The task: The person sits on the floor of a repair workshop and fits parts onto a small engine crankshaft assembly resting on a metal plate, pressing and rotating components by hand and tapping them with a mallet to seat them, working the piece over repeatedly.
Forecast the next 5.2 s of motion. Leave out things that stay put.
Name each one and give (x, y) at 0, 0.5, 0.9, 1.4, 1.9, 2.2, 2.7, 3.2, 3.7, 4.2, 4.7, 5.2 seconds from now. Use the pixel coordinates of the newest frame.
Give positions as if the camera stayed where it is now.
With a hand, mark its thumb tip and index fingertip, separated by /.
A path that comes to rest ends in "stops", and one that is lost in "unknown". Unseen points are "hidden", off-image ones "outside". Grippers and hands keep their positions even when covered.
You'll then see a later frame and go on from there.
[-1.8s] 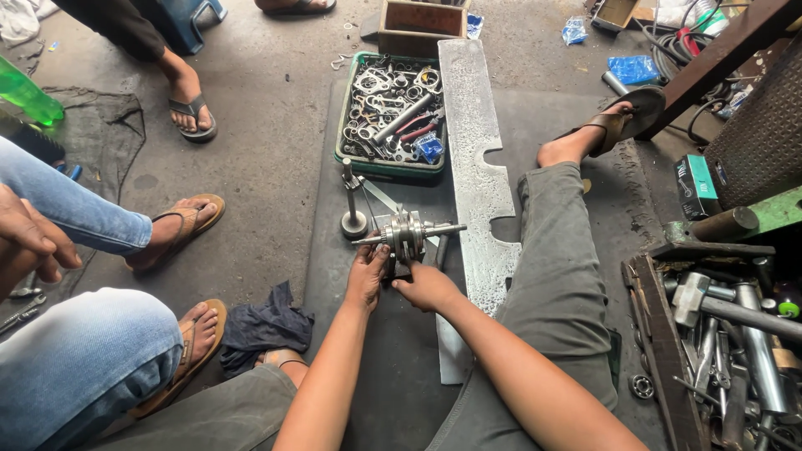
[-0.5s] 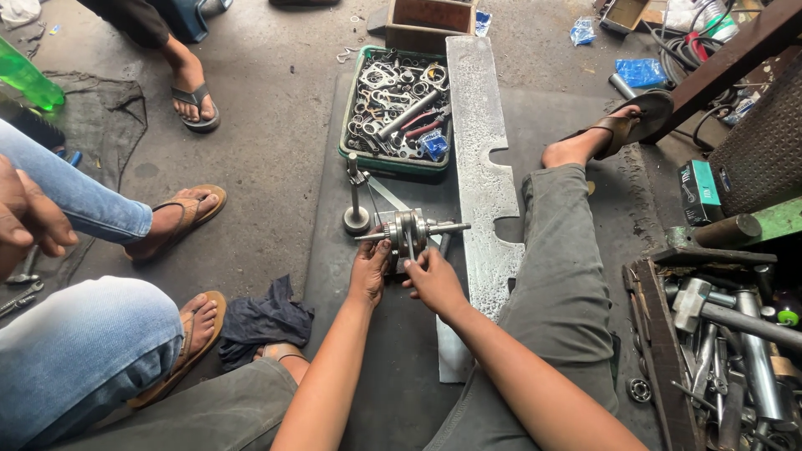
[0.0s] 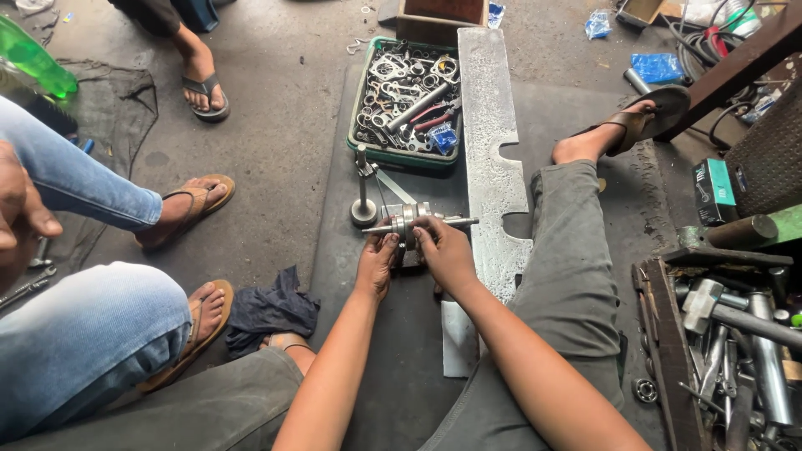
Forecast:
left hand: (397, 236)/(392, 217) (404, 240)/(395, 219) (403, 231)/(395, 216) (399, 229)/(387, 231) (402, 224)/(383, 232) (403, 224)/(385, 234) (398, 228)/(393, 221) (401, 235)/(393, 226) (403, 235)/(394, 220) (400, 226)/(397, 220) (400, 237)/(393, 224) (396, 241)/(391, 228)

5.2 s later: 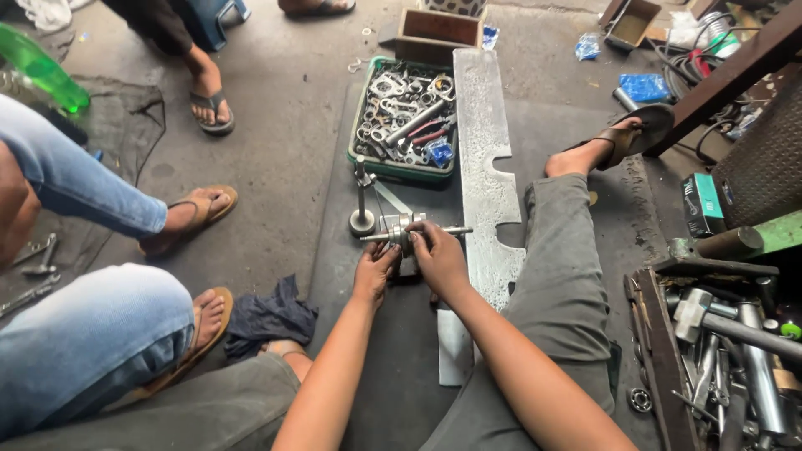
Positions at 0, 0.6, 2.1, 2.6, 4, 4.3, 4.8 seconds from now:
left hand: (397, 246)/(392, 233) (383, 241)/(385, 235) (370, 235)/(371, 226) (367, 236)/(369, 228) (397, 241)/(391, 222) (389, 238)/(387, 226) (382, 223)/(382, 221)

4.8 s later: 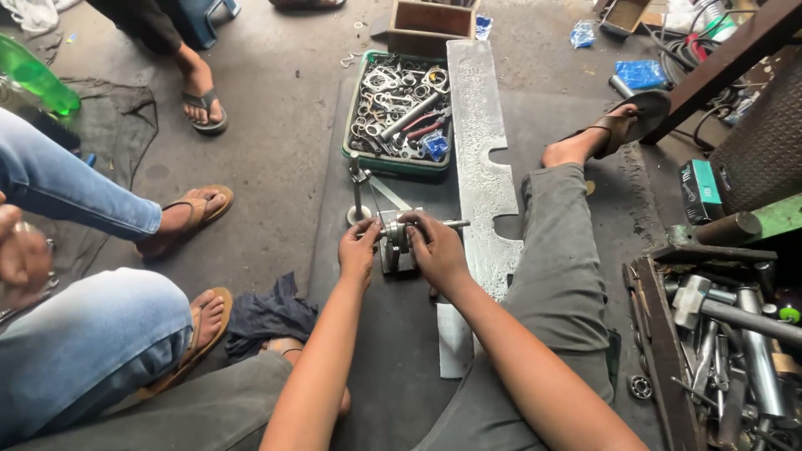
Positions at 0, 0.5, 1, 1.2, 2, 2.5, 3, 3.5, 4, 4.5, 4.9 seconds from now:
pointer gauge stand with round base: (357, 197) (357, 197) (357, 197) (357, 197) (357, 197) (357, 197) (357, 197) (357, 197) (354, 189) (335, 189) (340, 195)
left hand: (375, 221)/(375, 219) (388, 216)/(390, 214) (387, 219)/(390, 214) (389, 219)/(391, 214) (389, 219)/(387, 216) (364, 229)/(370, 228) (361, 221)/(366, 237) (388, 214)/(384, 213) (358, 194)/(345, 178) (334, 181)/(331, 172) (353, 219)/(348, 217)
right hand: (411, 229)/(405, 219) (414, 229)/(408, 222) (413, 222)/(408, 213) (413, 220)/(409, 214) (412, 228)/(410, 222) (460, 215)/(461, 213) (463, 212)/(463, 238) (468, 209)/(457, 234) (418, 251)/(419, 253) (401, 258)/(412, 253) (419, 219)/(408, 227)

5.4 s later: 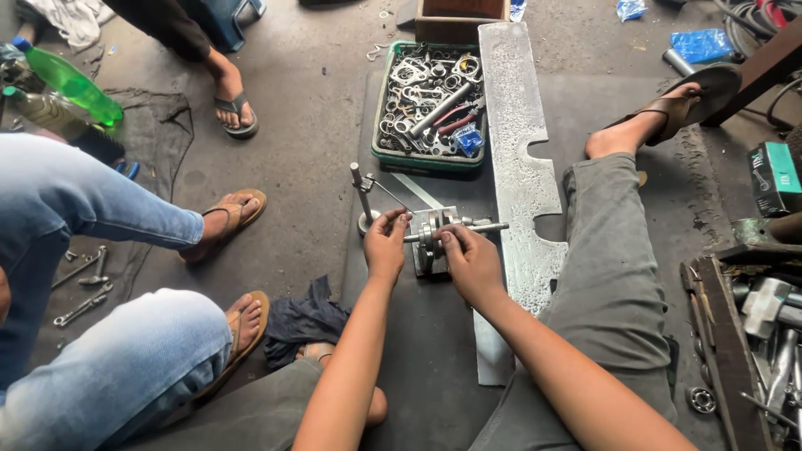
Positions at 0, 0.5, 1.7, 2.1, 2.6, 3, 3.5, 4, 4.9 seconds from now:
left hand: (403, 216)/(404, 212) (395, 223)/(396, 218) (395, 228)/(398, 224) (393, 226)/(397, 223) (394, 227)/(397, 224) (400, 227)/(401, 223) (398, 229)/(404, 229) stops

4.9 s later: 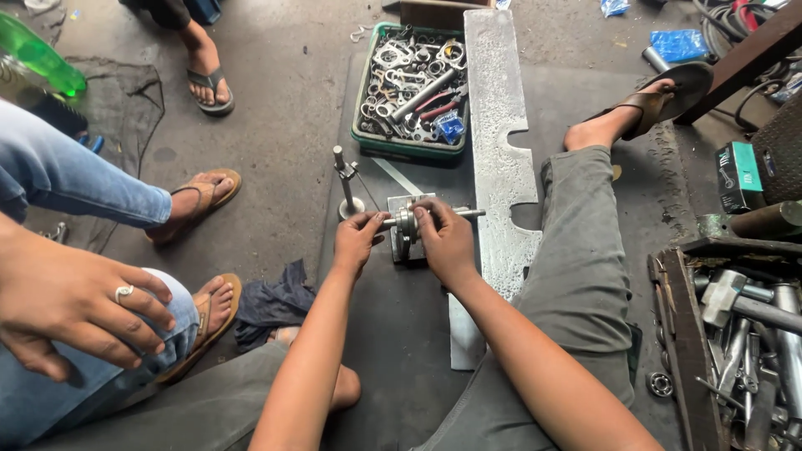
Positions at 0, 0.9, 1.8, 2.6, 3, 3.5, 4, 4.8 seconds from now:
left hand: (381, 214)/(388, 214) (392, 213)/(391, 215) (393, 207)/(395, 206) (396, 209)/(400, 208) (400, 215)/(400, 212) (398, 218)/(400, 210) (405, 237)/(404, 212) (397, 232)/(395, 206)
right hand: (417, 211)/(414, 209) (419, 217)/(410, 213) (422, 220)/(414, 216) (426, 222)/(420, 216) stops

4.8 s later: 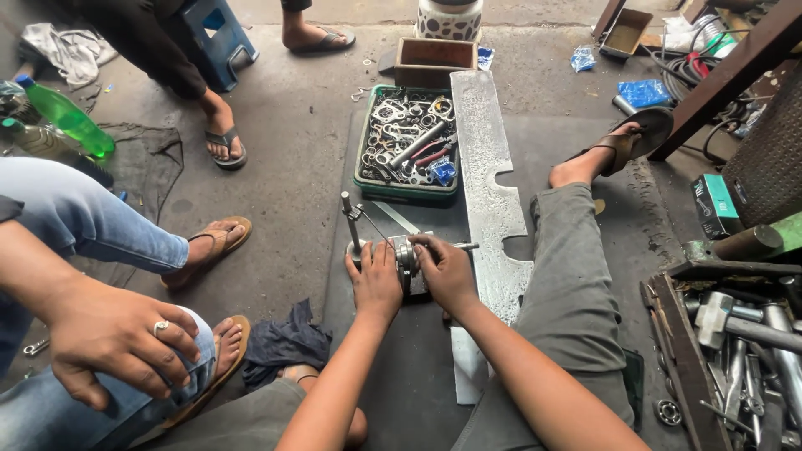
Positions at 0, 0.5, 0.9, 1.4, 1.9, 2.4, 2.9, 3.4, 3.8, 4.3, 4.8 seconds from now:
left hand: (390, 268)/(386, 243) (392, 270)/(390, 243) (392, 264)/(394, 244) (401, 256)/(396, 244) (402, 258)/(395, 241) (403, 258)/(396, 242) (404, 259)/(397, 243) (404, 260)/(396, 244) (404, 266)/(395, 243) (399, 259)/(398, 245) (401, 259)/(397, 247)

